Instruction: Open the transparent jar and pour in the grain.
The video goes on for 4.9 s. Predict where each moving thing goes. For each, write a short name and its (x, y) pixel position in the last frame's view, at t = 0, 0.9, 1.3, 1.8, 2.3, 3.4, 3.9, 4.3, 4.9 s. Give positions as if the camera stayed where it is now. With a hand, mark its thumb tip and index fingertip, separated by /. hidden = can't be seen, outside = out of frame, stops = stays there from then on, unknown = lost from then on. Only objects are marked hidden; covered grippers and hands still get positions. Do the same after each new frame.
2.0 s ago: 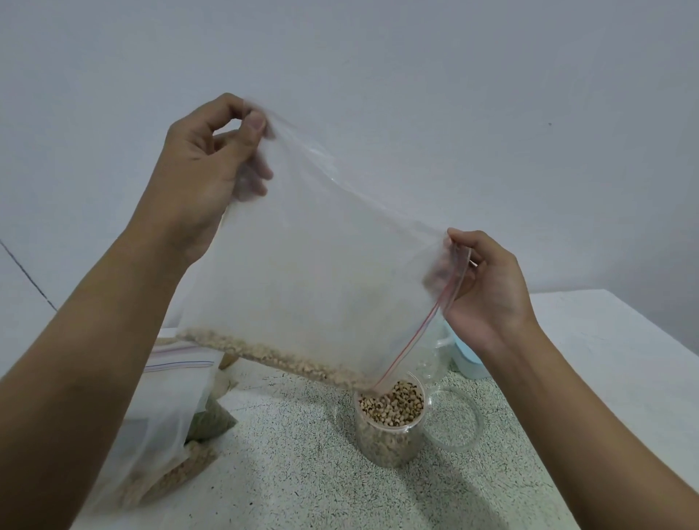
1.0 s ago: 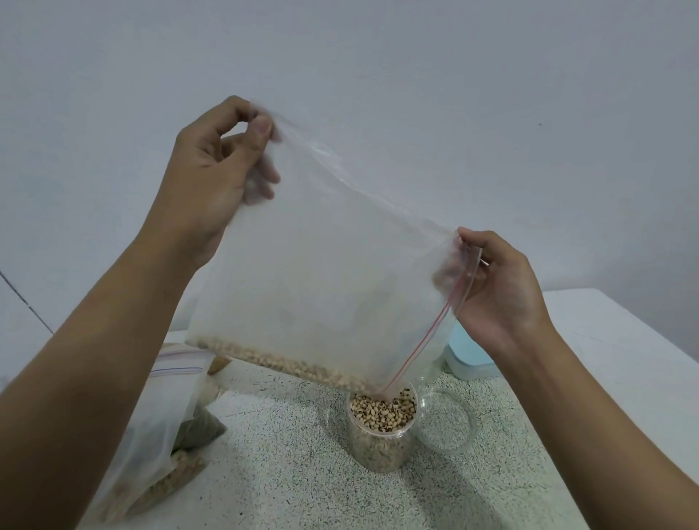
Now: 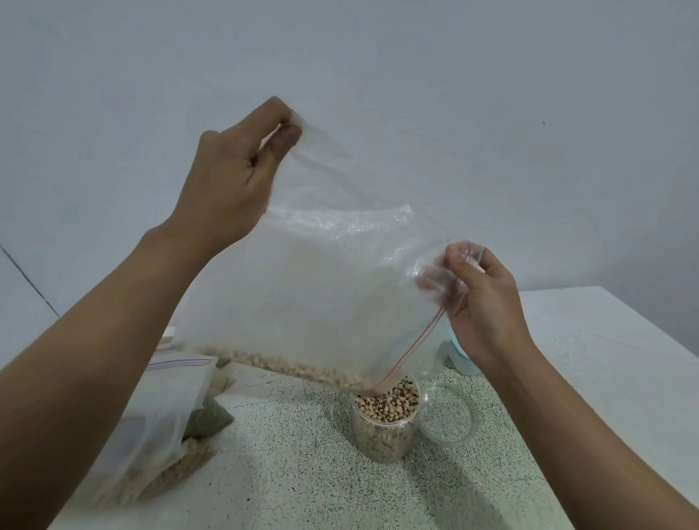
clear zip bag for black-eyed peas: (325, 275) (330, 274) (346, 269) (339, 267) (342, 262) (340, 289) (317, 300) (279, 307) (282, 356)
left hand: (287, 123)/(288, 140) (311, 104)/(311, 127) (330, 104)/(329, 126) (342, 167)/(316, 144) (250, 259)/(249, 283) (250, 234)/(244, 258) (225, 282)/(206, 308) (215, 294)/(168, 321) (252, 213)/(271, 261)
right hand: (446, 250)/(449, 252) (457, 251)/(460, 253) (469, 247)/(473, 245) (457, 250)/(461, 249) (452, 253)/(455, 251) (452, 243)/(458, 245) (399, 233)/(412, 215) (337, 225)/(340, 192) (273, 253)/(260, 238)

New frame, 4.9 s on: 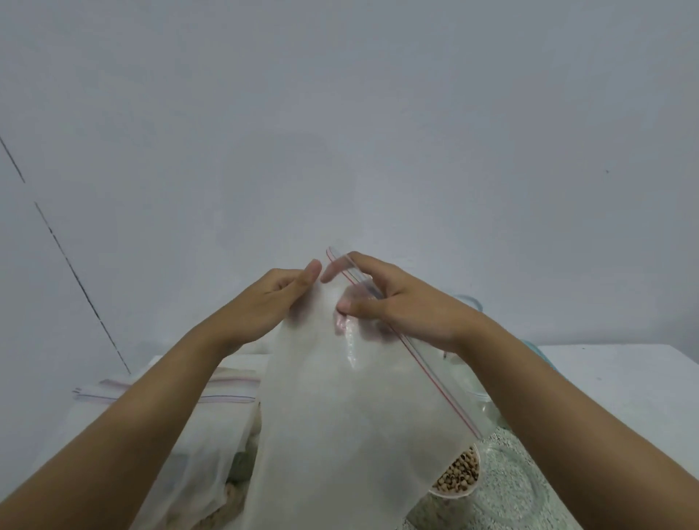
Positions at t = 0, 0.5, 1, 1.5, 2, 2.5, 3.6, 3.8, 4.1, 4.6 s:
clear zip bag for black-eyed peas: (344, 410) (377, 392) (390, 406) (420, 417) (498, 437) (659, 415) outside outside (670, 515) (670, 515)
rectangular container with blue lid: (537, 358) (537, 358) (537, 358) (537, 358) hidden hidden (567, 381) (558, 379) (567, 367) (571, 387)
left hand: (323, 258)/(331, 303) (307, 238)/(304, 269) (269, 287)/(281, 301) (290, 318)/(303, 325) (380, 316)/(391, 318) (525, 342)/(515, 340) (576, 408)/(550, 384) (581, 421)/(547, 381) (591, 388)/(549, 375) (602, 423)/(571, 396)
right hand: (342, 299)/(329, 283) (396, 306)/(391, 305) (470, 304)/(462, 298) (480, 296)/(477, 302) (570, 330)/(559, 342) (663, 357)/(653, 356) (650, 444)/(633, 403) (642, 453)/(606, 432) (647, 459)/(603, 429) (631, 437)/(589, 405)

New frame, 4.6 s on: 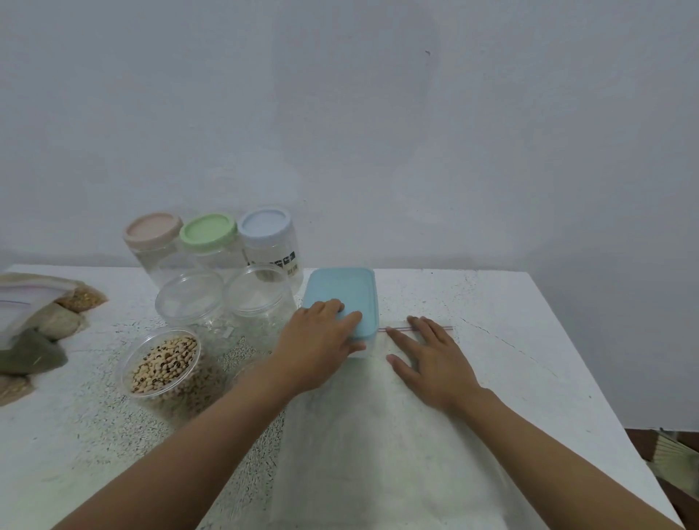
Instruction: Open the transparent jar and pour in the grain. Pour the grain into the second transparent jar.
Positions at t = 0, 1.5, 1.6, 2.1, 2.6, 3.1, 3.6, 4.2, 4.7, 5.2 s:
transparent plastic jar: (173, 376) (146, 379) (152, 380) (148, 377) (172, 375) (166, 378) (156, 381) (151, 384) (144, 381) (142, 380)
clear round jar lid: hidden (252, 400) (248, 400) (149, 320) (131, 360) (129, 362) (116, 367) (113, 370) (117, 367) (119, 364)
rectangular container with blue lid: (341, 306) (338, 324) stops
left hand: (361, 340)/(353, 316) (121, 352)/(159, 329) (129, 351)/(164, 329) (137, 393)/(163, 329) (177, 411)/(176, 341) (168, 416)/(170, 345) (165, 421)/(170, 350) (167, 416)/(167, 346) (164, 418)/(168, 342) (171, 416)/(170, 342)
right hand: (394, 354)/(391, 325) (224, 424)/(230, 360) (208, 412)/(225, 362) (118, 306)/(157, 283) (112, 396)/(123, 333) (94, 391)/(126, 332) (126, 407)/(98, 354) (113, 408)/(104, 349) (123, 408)/(114, 338) (89, 398)/(161, 322)

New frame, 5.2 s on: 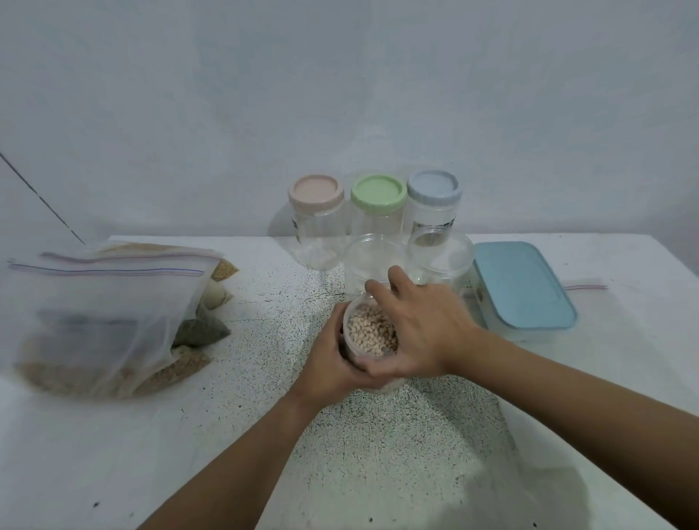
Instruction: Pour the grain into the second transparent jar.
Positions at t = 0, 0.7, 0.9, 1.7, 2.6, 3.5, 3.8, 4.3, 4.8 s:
transparent plastic jar: (374, 343) (329, 333) (311, 309) (315, 273) stops
clear round jar lid: (375, 327) (326, 315) (308, 291) (314, 259) stops
transparent plastic jar: (376, 266) (376, 266) (376, 266) (361, 272) (306, 348) (318, 351) stops
clear round jar lid: (376, 258) (376, 258) (376, 258) (374, 257) (307, 331) (310, 331) (309, 335) (304, 333) (305, 303)
left hand: (386, 379)/(369, 307) (340, 365)/(303, 296) (318, 334)/(288, 286) (319, 297)/(290, 253) (326, 384)/(317, 306) (330, 374)/(332, 318) (328, 379)/(327, 327) (333, 379)/(335, 315) (330, 372)/(332, 309)
right hand: (354, 361)/(372, 286) (340, 353)/(352, 330) (322, 324)/(333, 326) (342, 252)/(342, 260) (270, 350)/(279, 310) (267, 362)/(265, 333) (291, 371)/(270, 340) (284, 368)/(262, 332) (294, 339)/(271, 299)

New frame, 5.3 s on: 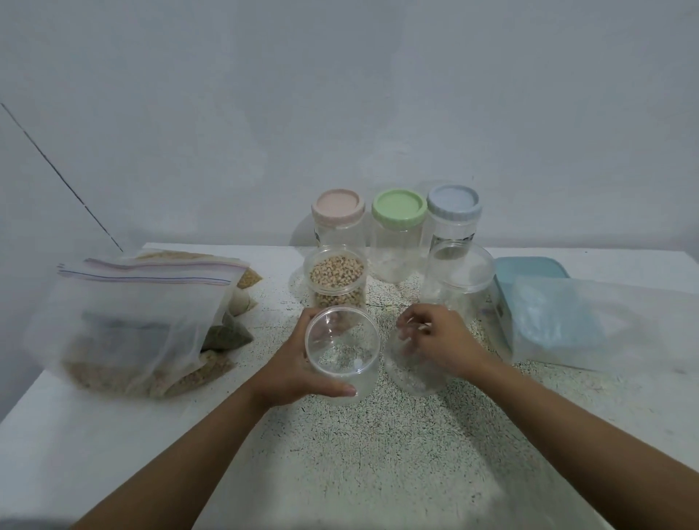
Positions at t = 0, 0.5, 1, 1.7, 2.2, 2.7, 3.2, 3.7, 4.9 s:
transparent plastic jar: (344, 354) (359, 356) stops
clear round jar lid: (417, 358) (425, 371) stops
zip bag of soybeans: (133, 333) (133, 333) (133, 333) (152, 341) (144, 339) (107, 342) (84, 331) (132, 355) (233, 363)
left hand: (350, 392)/(343, 317) (361, 403)/(351, 313) (177, 307)/(181, 315) (137, 292)/(154, 275) (131, 286)/(155, 276) (119, 288)/(118, 286) (84, 273)/(75, 288) (146, 237)/(142, 265) (222, 302)/(232, 303)
right hand: (417, 336)/(400, 332) (410, 335)/(393, 334) (296, 272)/(290, 277) (170, 290)/(188, 270) (178, 286)/(188, 280) (135, 297)/(145, 296) (130, 271)/(144, 271) (186, 217)/(184, 207) (219, 315)/(229, 304)

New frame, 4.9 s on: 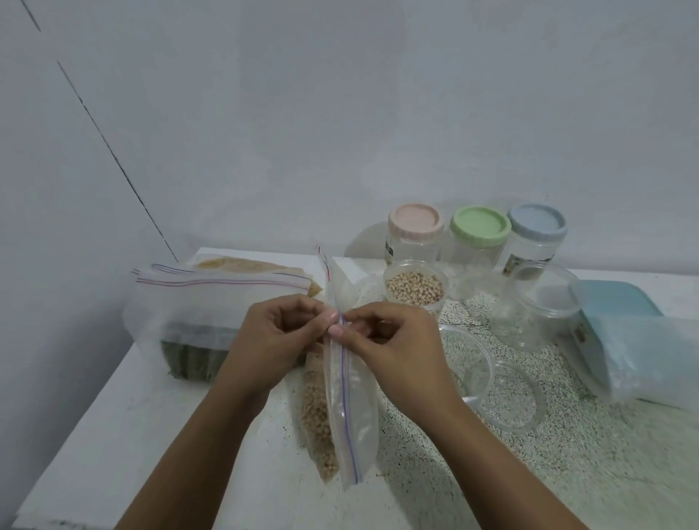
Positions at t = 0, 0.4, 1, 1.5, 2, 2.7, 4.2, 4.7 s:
zip bag of soybeans: (339, 382) (335, 390) (333, 365) (332, 373) (338, 386) (341, 365) (379, 316) (375, 246)
left hand: (333, 318)/(335, 319) (334, 323)/(346, 329) (275, 308)/(273, 319) (263, 311)/(244, 338) (322, 332)/(304, 357) (330, 285)/(353, 280) (293, 221)/(292, 230) (280, 127)/(283, 136)
right hand: (329, 332)/(338, 320) (334, 336)/(345, 321) (400, 308)/(400, 301) (383, 322)/(370, 317) (328, 269)/(354, 286) (334, 220)/(339, 227) (402, 208)/(414, 217) (439, 130)/(453, 145)

